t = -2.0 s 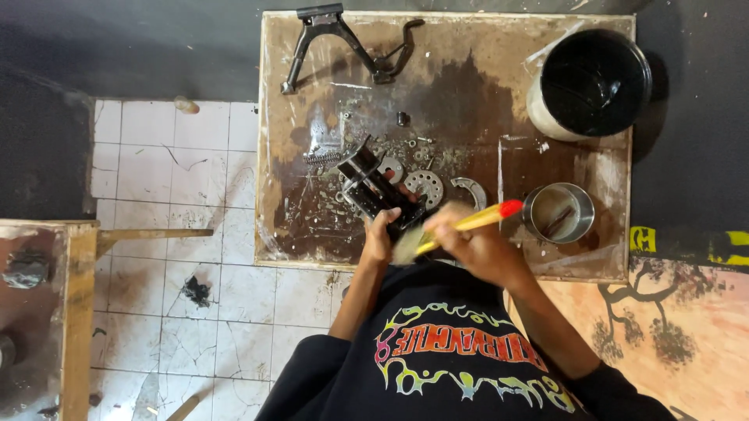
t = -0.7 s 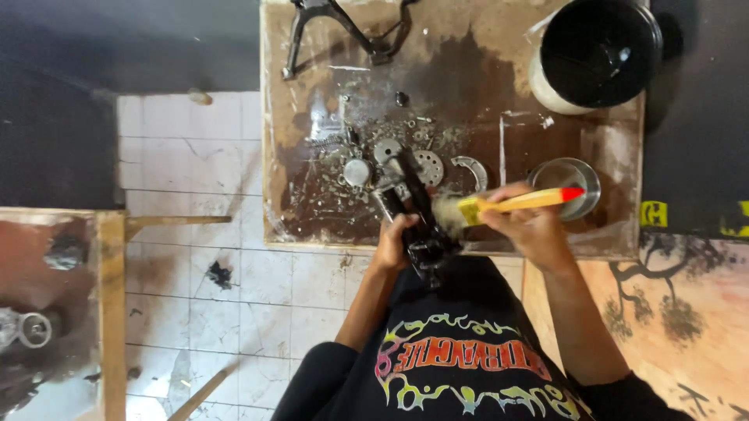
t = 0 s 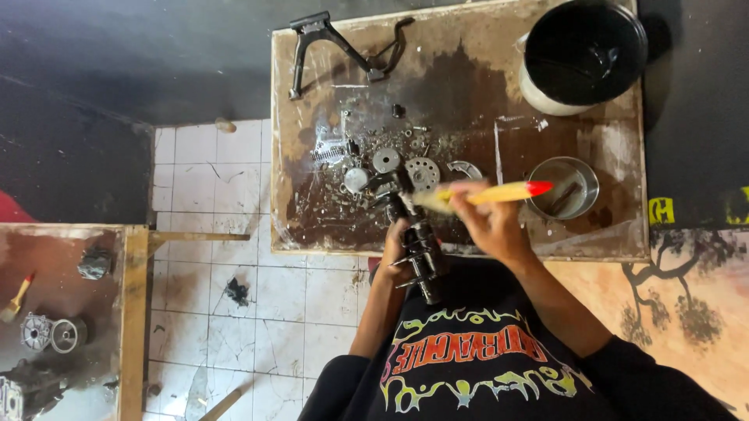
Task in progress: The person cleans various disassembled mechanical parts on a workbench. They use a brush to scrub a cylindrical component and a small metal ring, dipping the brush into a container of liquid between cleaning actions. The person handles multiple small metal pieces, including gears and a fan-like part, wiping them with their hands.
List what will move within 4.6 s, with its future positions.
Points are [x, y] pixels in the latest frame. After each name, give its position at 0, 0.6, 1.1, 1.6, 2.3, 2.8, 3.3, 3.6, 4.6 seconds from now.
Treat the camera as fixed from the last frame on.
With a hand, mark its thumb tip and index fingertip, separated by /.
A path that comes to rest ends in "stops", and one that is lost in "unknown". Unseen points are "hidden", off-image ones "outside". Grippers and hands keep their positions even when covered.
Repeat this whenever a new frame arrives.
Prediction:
black metal engine mount bracket: [412, 232] [397, 213] [411, 221] [407, 212] [408, 237] [413, 234] [422, 216] [429, 215] [426, 222]
yellow paintbrush with red tip: [483, 195] [442, 246] [434, 241] [476, 220] [480, 189] [486, 224] [499, 184] [477, 204] [492, 208]
left hand: [411, 216]/[429, 219] [395, 207]/[415, 217] [410, 209]/[415, 203] [403, 199]/[429, 211] [409, 211]/[426, 219] [403, 211]/[415, 205] [424, 207]/[418, 197] [437, 215]/[429, 202] [435, 213]/[431, 208]
right hand: [457, 199]/[454, 188] [423, 249]/[417, 238] [423, 248]/[418, 238] [451, 227]/[451, 217] [455, 210]/[449, 204] [451, 221]/[453, 208] [472, 185]/[467, 175] [454, 207]/[450, 199] [478, 208]/[470, 193]

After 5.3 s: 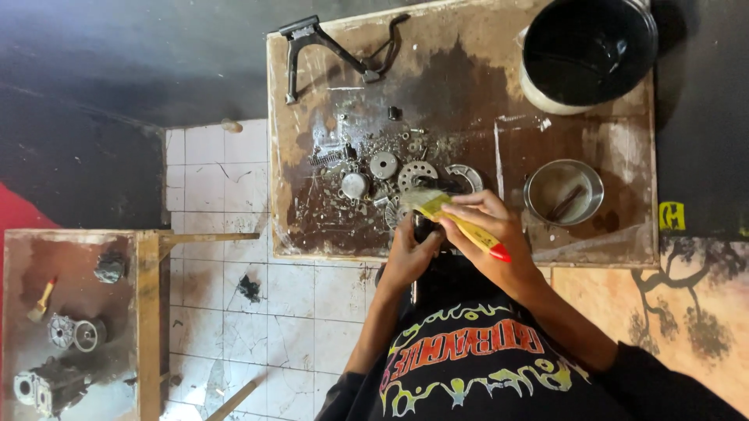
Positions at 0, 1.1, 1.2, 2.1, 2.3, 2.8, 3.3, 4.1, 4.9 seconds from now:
black metal engine mount bracket: [426, 229] [428, 221] [428, 227] [418, 224] [417, 221] [439, 219] stops
yellow paintbrush with red tip: [460, 225] [479, 219] [456, 226] [570, 180] [569, 187] [628, 182] [488, 222] [484, 223] [473, 231]
left hand: [440, 229]/[439, 219] [439, 230]/[433, 217] [441, 227]/[438, 219] [426, 225]/[424, 223] [421, 216]/[420, 213] [447, 211]/[445, 206] [457, 224]/[455, 218] [444, 222]/[441, 220] [444, 225]/[445, 227]
right hand: [445, 225]/[445, 206] [465, 216]/[466, 206] [440, 229]/[439, 214] [556, 180]/[557, 179] [554, 187]/[556, 180] [606, 169]/[612, 166] [468, 228]/[457, 205] [466, 230]/[464, 211] [456, 233]/[451, 211]

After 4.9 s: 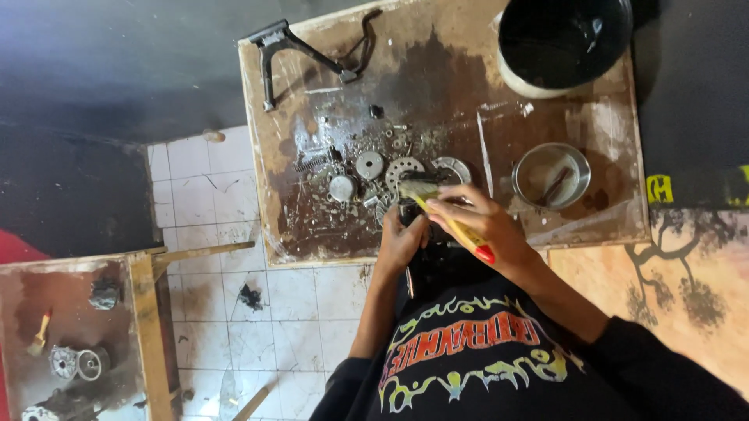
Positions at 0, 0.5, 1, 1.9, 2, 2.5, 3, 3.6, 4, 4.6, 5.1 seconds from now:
black metal engine mount bracket: [419, 215] [429, 215] [423, 225] [401, 202] [399, 205] [367, 214] [390, 216] [393, 212] [407, 235] [395, 220] [402, 240]
yellow paintbrush with red tip: [451, 222] [549, 160] [520, 170] [584, 139] [573, 162] [605, 150] [528, 157] [430, 271] [421, 239] [431, 236] [440, 192]
left hand: [424, 218]/[425, 219] [437, 225]/[432, 217] [433, 238]/[434, 217] [400, 216]/[398, 214] [405, 214]/[394, 203] [356, 220]/[356, 228] [386, 189]/[392, 186] [391, 195]/[400, 183] [395, 198]/[413, 198] [387, 197]/[402, 195] [396, 209]/[408, 213]
right hand: [434, 226]/[426, 204] [520, 175]/[516, 166] [486, 191]/[489, 171] [568, 143]/[574, 143] [564, 162]/[567, 160] [602, 143]/[600, 141] [505, 177]/[506, 153] [414, 278]/[406, 265] [402, 221]/[393, 211] [403, 230]/[409, 221] [409, 187]/[409, 179]

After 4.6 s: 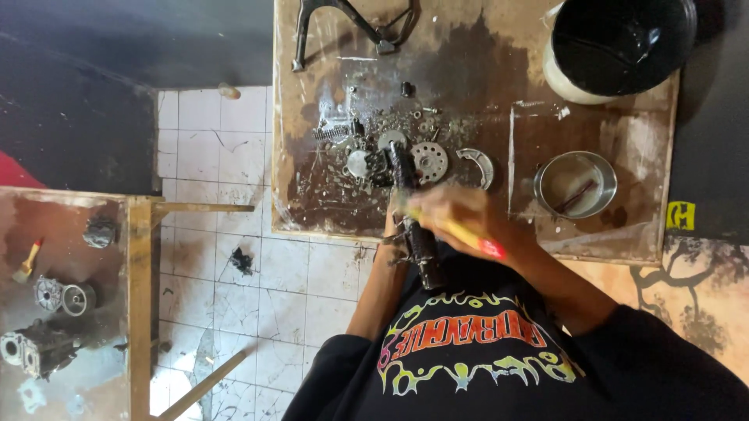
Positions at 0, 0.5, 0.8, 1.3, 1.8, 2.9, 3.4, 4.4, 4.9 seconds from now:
black metal engine mount bracket: [407, 210] [417, 231] [407, 229] [405, 235] [380, 211] [376, 209] [386, 210] [380, 187] [374, 195]
yellow paintbrush with red tip: [454, 228] [468, 186] [469, 210] [470, 200] [481, 235] [502, 195] [492, 180] [472, 157] [492, 166]
left hand: [402, 186]/[418, 187] [415, 199]/[427, 204] [407, 191]/[426, 191] [411, 192]/[435, 187] [380, 183]/[390, 180] [361, 195]/[395, 183] [365, 200]/[367, 211] [395, 187]/[401, 203] [386, 206]/[391, 226]
right hand: [427, 219]/[434, 211] [436, 176]/[438, 168] [441, 229]/[437, 220] [439, 220]/[436, 211] [439, 251]/[435, 238] [453, 206]/[457, 187] [452, 190]/[454, 175] [448, 163]/[446, 166] [463, 174]/[460, 193]

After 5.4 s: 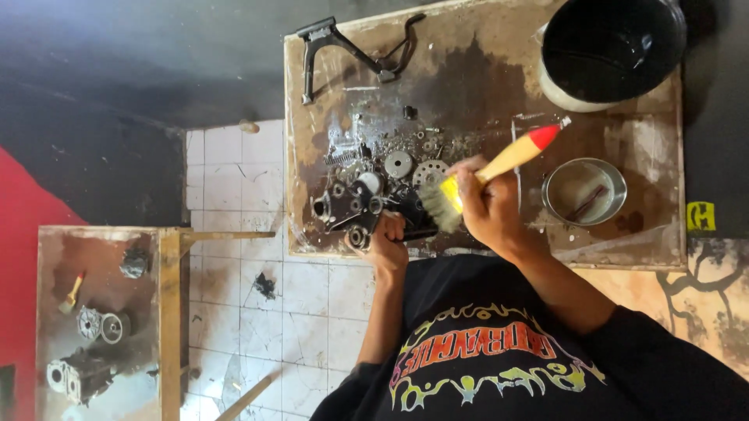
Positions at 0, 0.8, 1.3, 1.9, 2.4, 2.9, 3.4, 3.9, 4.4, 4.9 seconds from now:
black metal engine mount bracket: [363, 210] [378, 220] [388, 231] [385, 244] [379, 231] [393, 217] [423, 237] [415, 232] [417, 236] [399, 193]
yellow paintbrush with red tip: [491, 168] [449, 148] [519, 179] [498, 206] [459, 232] [434, 239] [423, 163] [416, 185] [406, 183] [390, 136]
left hand: [380, 215]/[382, 236] [393, 223]/[398, 244] [354, 227]/[362, 249] [343, 244]/[355, 258] [355, 232]/[366, 245] [395, 209]/[409, 196] [397, 205]/[418, 199] [388, 206]/[414, 204] [381, 207]/[411, 202] [363, 164]/[391, 155]
right hand: [453, 176]/[444, 183] [434, 172]/[435, 188] [490, 185]/[477, 192] [486, 210]/[479, 225] [445, 275]/[439, 254] [444, 238]/[446, 233] [409, 163]/[406, 182] [406, 174]/[409, 184] [392, 175]/[409, 188] [374, 138]/[392, 154]

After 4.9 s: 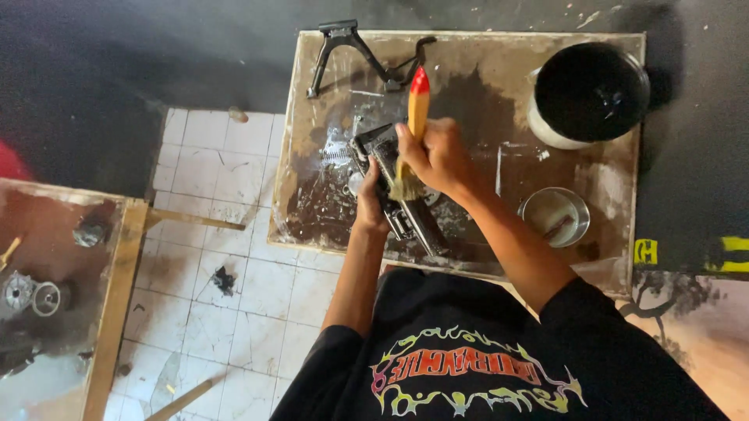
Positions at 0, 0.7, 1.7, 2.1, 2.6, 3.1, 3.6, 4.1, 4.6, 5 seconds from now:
black metal engine mount bracket: [400, 193] [460, 160] [436, 174] [419, 179] [430, 181] [433, 172] [450, 198] [335, 212] [311, 216] [317, 210]
yellow paintbrush with red tip: [414, 131] [494, 103] [558, 188] [576, 217] [513, 246] [580, 183] [527, 174] [592, 251] [584, 268] [592, 249]
left hand: [369, 158]/[397, 154] [432, 112]/[468, 116] [395, 146]/[438, 152] [383, 159]/[430, 145] [402, 153]/[460, 145] [432, 178]/[456, 150] [448, 178]/[469, 193] [334, 209]/[333, 206] [311, 210]/[304, 215] [316, 207]/[307, 214]
right hand: [398, 130]/[411, 150] [483, 86]/[485, 103] [530, 185]/[524, 192] [537, 203]/[530, 192] [470, 243]/[469, 220] [543, 170]/[539, 161] [500, 174]/[493, 174] [574, 249]/[579, 254] [569, 260]/[578, 273] [578, 247]/[575, 262]

